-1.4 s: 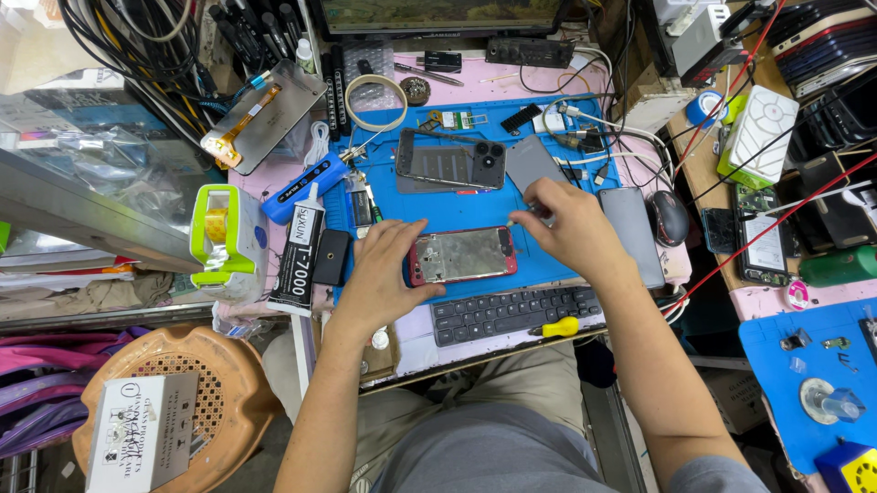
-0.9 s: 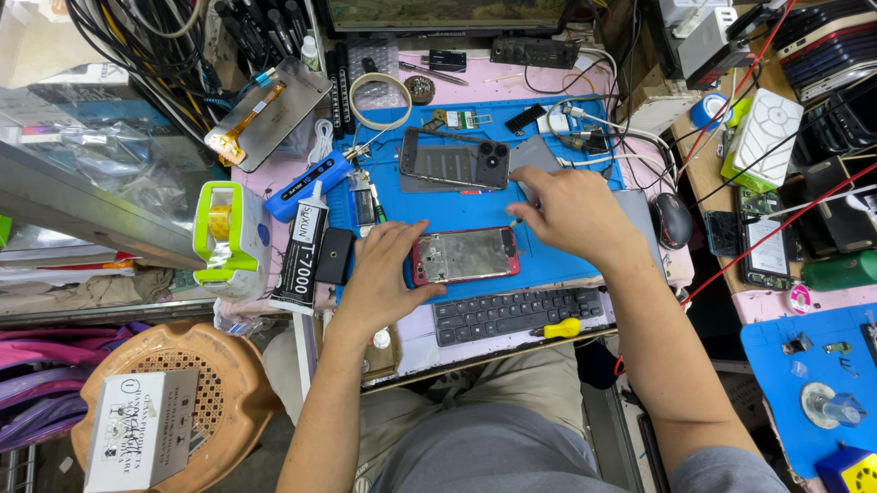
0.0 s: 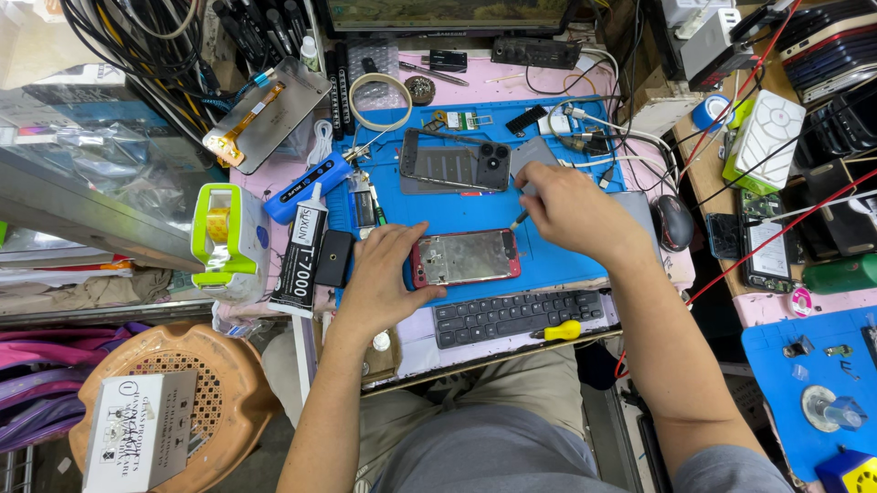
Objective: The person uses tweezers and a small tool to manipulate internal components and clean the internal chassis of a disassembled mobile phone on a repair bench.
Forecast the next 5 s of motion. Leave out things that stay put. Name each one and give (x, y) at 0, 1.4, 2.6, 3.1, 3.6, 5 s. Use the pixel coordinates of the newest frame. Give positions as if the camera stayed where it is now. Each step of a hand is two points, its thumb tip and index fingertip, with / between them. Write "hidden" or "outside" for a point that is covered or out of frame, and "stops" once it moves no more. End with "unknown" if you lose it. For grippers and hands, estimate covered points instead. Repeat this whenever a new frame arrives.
precision screwdriver with red cap: (525, 214) (542, 249) (527, 253) (532, 234) (523, 189) (500, 201)
right hand: (525, 199)/(520, 184) (541, 250)/(533, 236) (519, 243)/(522, 225) (533, 234)/(526, 219) (528, 193)/(528, 182) (501, 205)/(500, 192)

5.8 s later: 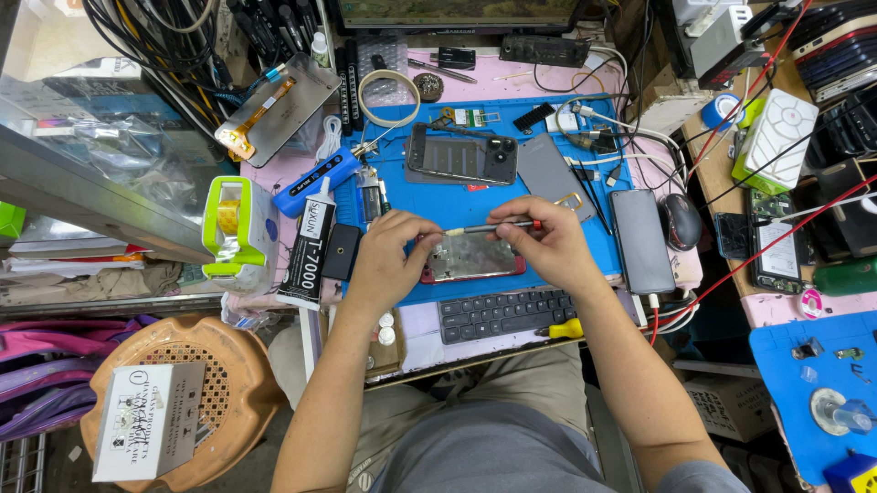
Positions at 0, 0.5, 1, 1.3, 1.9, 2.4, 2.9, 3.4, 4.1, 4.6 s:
precision screwdriver with red cap: (491, 227) (470, 256) (464, 251) (470, 252) (458, 254) (441, 252) (443, 249) (444, 246) (443, 246) (479, 250)
left hand: (439, 238)/(438, 234) (422, 271)/(432, 261) (436, 273)/(435, 265) (419, 270)/(425, 250) (427, 290)/(419, 229) stops
right hand: (502, 230)/(496, 215) (477, 263)/(466, 227) (463, 263)/(457, 234) (474, 263)/(464, 238) (451, 269)/(451, 242) (441, 267)/(437, 249) (449, 275)/(428, 248) (442, 258)/(448, 242) (444, 261)/(446, 244) (476, 254)/(462, 237)

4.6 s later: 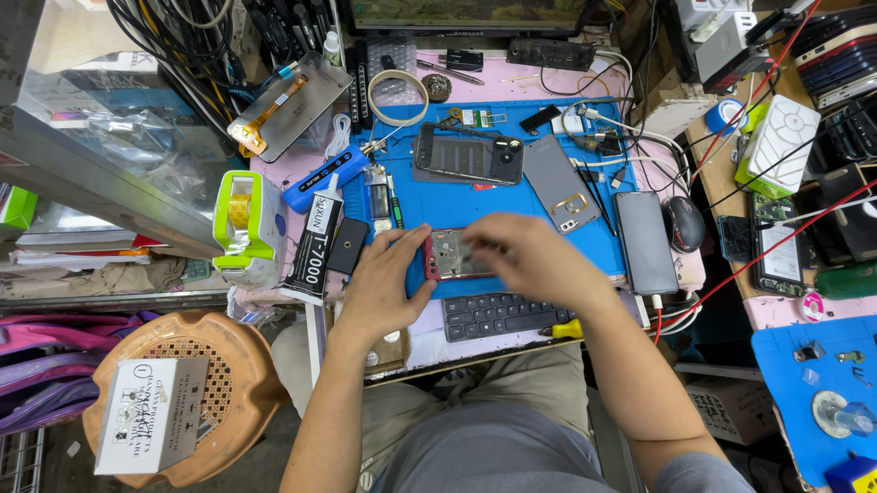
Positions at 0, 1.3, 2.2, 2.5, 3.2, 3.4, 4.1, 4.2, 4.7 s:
precision screwdriver with red cap: (486, 246) (509, 195) (511, 207) (514, 205) (494, 220) (488, 228) (469, 254) stops
left hand: (431, 286)/(427, 226) (434, 286)/(427, 227) (469, 207)/(465, 199) (453, 199)/(456, 196) (442, 223)/(446, 219) (436, 233)/(441, 229) (428, 257)/(434, 254) (426, 260)/(434, 255) (413, 268)/(445, 257)
right hand: (483, 250)/(470, 233) (513, 203)/(505, 190) (519, 215)/(512, 201) (521, 213)/(515, 200) (507, 224)/(499, 209) (502, 234)/(490, 222) (481, 261)/(477, 250) (480, 261)/(478, 249) (465, 261)/(455, 239)

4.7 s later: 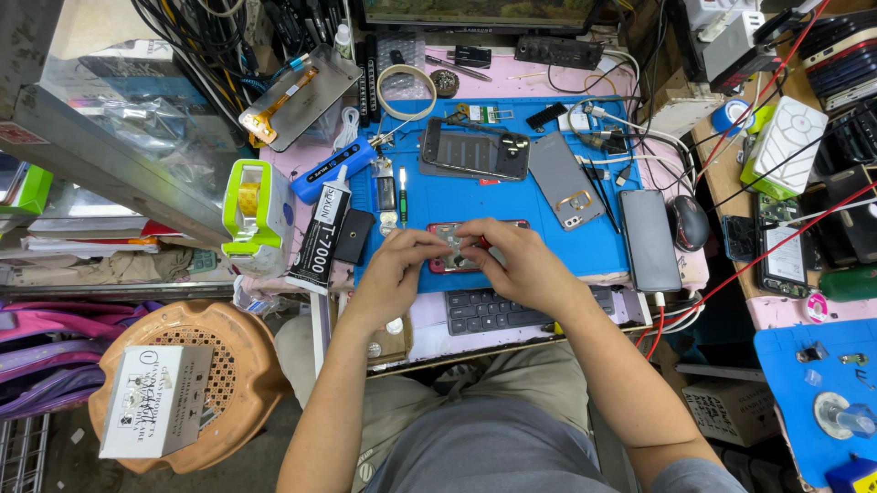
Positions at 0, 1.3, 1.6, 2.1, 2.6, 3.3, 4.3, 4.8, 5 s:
precision screwdriver with red cap: (469, 245) (447, 240) (441, 233) (444, 242) hidden hidden (530, 201) (515, 204) (509, 208)
left hand: (417, 261)/(448, 250) (445, 262)/(436, 187) (456, 267)/(449, 195) (402, 252)/(425, 204) (404, 256)/(424, 214) (406, 257)/(425, 214) (406, 257)/(425, 215) (415, 250)/(423, 216) (436, 232)/(439, 210)
right hand: (469, 254)/(459, 231) (442, 260)/(441, 241) (441, 259)/(454, 251) (441, 259)/(439, 243) (439, 256)/(431, 236) (441, 255)/(438, 241) (534, 204)/(538, 193) (520, 207)/(521, 195) (518, 210)/(517, 199)

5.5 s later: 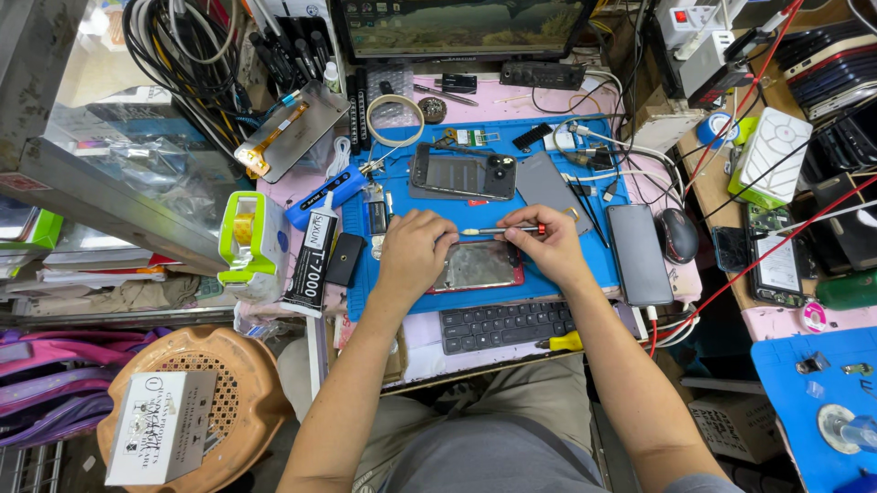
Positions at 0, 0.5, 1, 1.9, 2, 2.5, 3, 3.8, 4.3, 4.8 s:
precision screwdriver with red cap: (502, 230) (464, 241) (444, 251) (411, 257) hidden hidden hidden (497, 238) (491, 231) (487, 233)
left hand: (459, 237)/(452, 237) (427, 256)/(426, 252) (401, 283)/(422, 273) (439, 284)/(419, 231) (429, 268)/(403, 214) (424, 282)/(408, 216) (404, 275)/(414, 240) (461, 261)/(455, 254) (436, 248)/(437, 241) (434, 250)/(434, 244)
right hand: (510, 233)/(509, 222) (459, 248)/(468, 210) (432, 267)/(437, 243) (403, 282)/(418, 260) (405, 272)/(422, 258) (415, 278)/(409, 266) (415, 279)/(399, 260) (504, 239)/(504, 225) (501, 233)/(504, 217) (496, 237)/(497, 223)

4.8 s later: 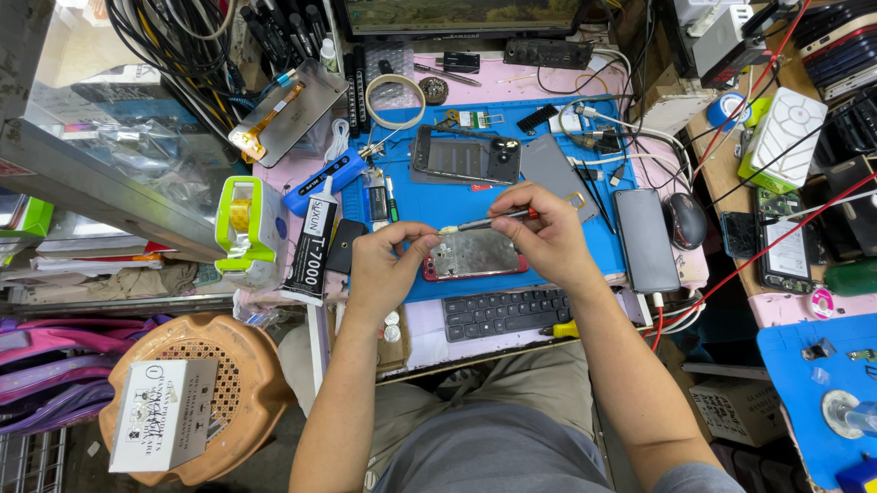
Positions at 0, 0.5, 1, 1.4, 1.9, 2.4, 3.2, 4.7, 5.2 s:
precision screwdriver with red cap: (488, 220) (477, 226) (461, 226) (451, 229) (429, 235) hidden hidden hidden (565, 219)
left hand: (433, 238)/(434, 232) (430, 240)/(431, 236) (407, 251)/(430, 236) (413, 245)/(429, 235) (441, 251)/(430, 214) (429, 251)/(431, 200) (393, 241)/(408, 196) (398, 251)/(417, 210) (413, 236)/(433, 207)
right hand: (497, 225)/(499, 210) (487, 234)/(488, 217) (460, 236)/(459, 211) (445, 241)/(442, 217) (414, 251)/(431, 230) (428, 251)/(427, 238) (416, 252)/(404, 235) (426, 250)/(423, 230) (571, 219)/(574, 212)

